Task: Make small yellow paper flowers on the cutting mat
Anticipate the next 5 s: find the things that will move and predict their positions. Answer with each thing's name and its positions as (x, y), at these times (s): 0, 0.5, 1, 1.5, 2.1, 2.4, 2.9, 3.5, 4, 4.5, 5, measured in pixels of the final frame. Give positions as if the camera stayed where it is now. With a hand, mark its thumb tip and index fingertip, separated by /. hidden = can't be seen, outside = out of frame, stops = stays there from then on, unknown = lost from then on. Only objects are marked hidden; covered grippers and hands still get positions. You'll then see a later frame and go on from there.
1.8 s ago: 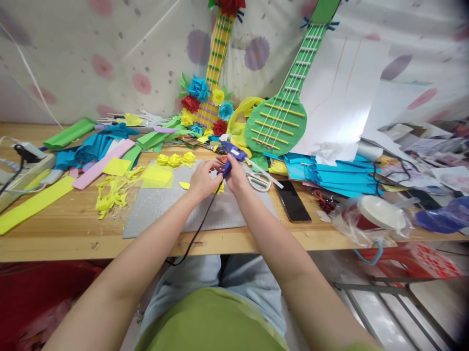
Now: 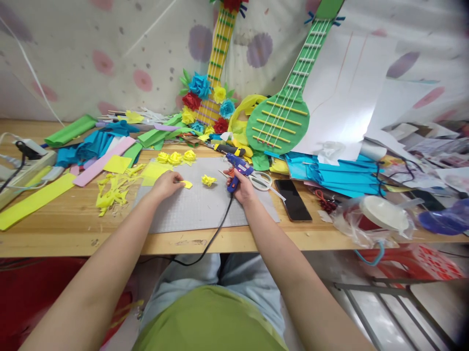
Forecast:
blue hot glue gun: (239, 166) (238, 166) (226, 169) (214, 174) (213, 173) (213, 171) (212, 168) (239, 165) (232, 167) (226, 168) (221, 169)
yellow paper petal: (188, 184) (187, 181) (188, 175) (190, 178) (189, 178) (190, 178) (190, 178) (188, 175) (205, 171) (204, 178) (199, 184)
left hand: (184, 184)/(182, 182) (183, 180)/(182, 181) (185, 176)/(185, 179) (188, 180)/(188, 183) (187, 180)/(187, 182) (188, 180)/(188, 182) (189, 180)/(189, 182) (187, 176)/(186, 177) (205, 172)/(205, 174) (203, 179)/(202, 180) (197, 184)/(199, 181)
right hand: (235, 169)/(232, 170) (234, 170)/(231, 171) (222, 173)/(223, 182) (210, 179)/(218, 189) (207, 179)/(218, 190) (207, 177)/(217, 187) (207, 175)/(218, 185) (236, 165)/(229, 171) (227, 173)/(226, 172) (213, 182)/(218, 175) (209, 184)/(213, 178)

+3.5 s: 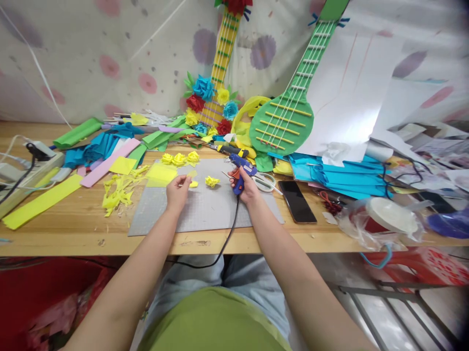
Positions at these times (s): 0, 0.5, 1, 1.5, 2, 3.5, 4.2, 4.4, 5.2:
blue hot glue gun: (243, 166) (236, 168) (229, 169) (224, 170) (223, 171) (222, 171) (223, 171) (223, 171) (235, 169)
yellow paper flower: (212, 181) (212, 181) (210, 185) (208, 186) (208, 187) (208, 188) (208, 188) (208, 188) (202, 185)
yellow paper petal: (191, 175) (208, 171) (208, 179) (203, 184) hidden hidden hidden hidden hidden
left hand: (190, 177)/(190, 178) (209, 172)/(208, 174) (207, 180)/(206, 181) (201, 184)/(203, 182) (201, 186)/(206, 184) (208, 185)/(200, 169) (210, 186)/(203, 171) (208, 186)/(202, 172) (187, 173)/(186, 176)
right hand: (239, 166)/(233, 172) (230, 174)/(230, 173) (216, 182)/(221, 176) (212, 185)/(217, 179) (213, 186)/(217, 180) (212, 187)/(216, 179) (213, 187)/(216, 179) (213, 187)/(216, 179) (225, 181)/(228, 176)

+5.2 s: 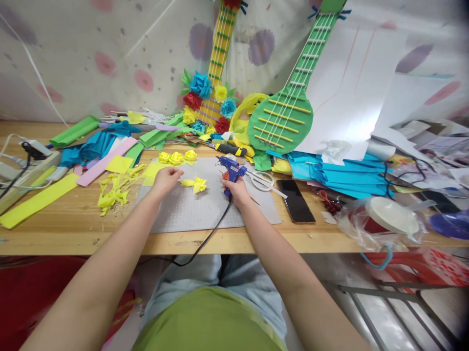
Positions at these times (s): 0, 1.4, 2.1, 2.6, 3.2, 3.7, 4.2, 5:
blue hot glue gun: (232, 168) (231, 169) (221, 177) (221, 176) (223, 174) (231, 169) stops
yellow paper petal: hidden (185, 176) (193, 174) (195, 174) (195, 174) (191, 173) (192, 178) (196, 180)
left hand: (183, 172)/(183, 175) (184, 175)/(183, 174) (194, 173)/(191, 172) (196, 174)/(192, 172) (195, 175)/(192, 170) (195, 180)/(189, 173) (194, 178)/(190, 178) (199, 183)/(190, 177)
right hand: (221, 180)/(225, 175) (222, 179)/(224, 177) (216, 185)/(219, 182) (216, 185)/(219, 181) (218, 181)/(222, 187) (225, 174)/(227, 183) stops

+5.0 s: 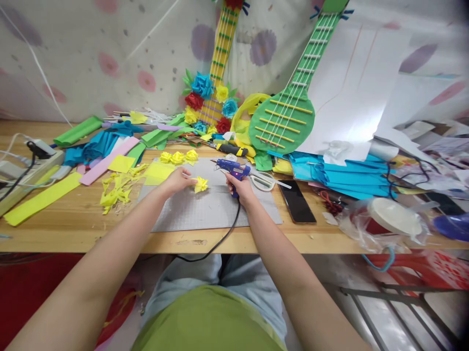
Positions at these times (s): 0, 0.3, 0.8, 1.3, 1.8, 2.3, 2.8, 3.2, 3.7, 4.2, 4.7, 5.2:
yellow paper flower: (201, 184) (203, 184) (204, 186) (203, 186) (204, 185) (205, 185) (200, 180) (203, 181) (206, 181) (214, 186) (215, 187) (216, 183)
left hand: (200, 183)/(191, 176) (200, 184)/(191, 177) (205, 179)/(195, 173) (205, 181)/(198, 174) (199, 189)/(207, 174) (212, 193)/(201, 174) (188, 181)/(183, 179) (199, 172)/(200, 177) (187, 151)/(202, 167) (202, 149)/(220, 168) (207, 150)/(215, 161) (169, 142)/(178, 145)

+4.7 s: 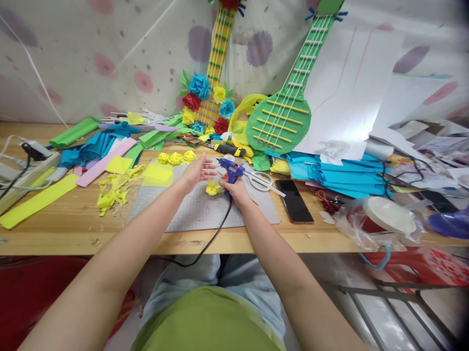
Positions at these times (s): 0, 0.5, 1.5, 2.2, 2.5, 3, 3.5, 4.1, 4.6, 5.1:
blue hot glue gun: (232, 170) (233, 168) (232, 169) (233, 169) (235, 168) (224, 174) (222, 176) (222, 175) (230, 168) (237, 166)
yellow paper petal: hidden hidden (186, 183) (186, 183) (183, 176) (193, 173) (195, 174) (197, 175) (197, 173) (197, 169)
left hand: (204, 151)/(213, 162) (166, 143)/(175, 145) (187, 183)/(181, 179) (186, 184)/(181, 183) (185, 176)/(181, 174) (194, 176)/(187, 167) (197, 176)/(188, 167) (199, 176)/(192, 167) (199, 176)/(193, 167) (200, 171)/(194, 169)
right hand: (219, 181)/(225, 177) (222, 179)/(225, 176) (221, 179)/(225, 177) (223, 179)/(226, 177) (226, 173)/(227, 176) (219, 180)/(222, 187) (217, 182)/(218, 183) (217, 182)/(219, 182) (227, 173)/(225, 181) (234, 168)/(230, 175)

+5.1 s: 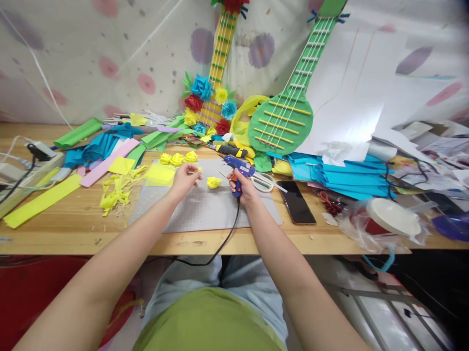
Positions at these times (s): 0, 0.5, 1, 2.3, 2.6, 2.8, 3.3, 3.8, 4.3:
blue hot glue gun: (240, 167) (241, 167) (232, 168) (231, 172) (231, 172) (231, 172) (230, 172) (234, 170) (234, 170)
yellow paper petal: (199, 170) (202, 173) (202, 173) (211, 180) (211, 180) (211, 180) (211, 180) (215, 183) (215, 183)
left hand: (202, 172)/(196, 170) (205, 174)/(198, 174) (206, 172)/(198, 172) (211, 181)/(203, 174) (211, 182)/(204, 175) (212, 183)/(202, 174) (216, 184)/(210, 174) (216, 183)/(210, 176) (216, 187)/(213, 175)
right hand: (236, 169)/(232, 176) (235, 170)/(234, 174) (219, 177)/(226, 176) (220, 183)/(225, 180) (220, 183)/(225, 180) (220, 183)/(225, 180) (220, 182)/(225, 180) (224, 178)/(228, 178) (225, 178)/(228, 178)

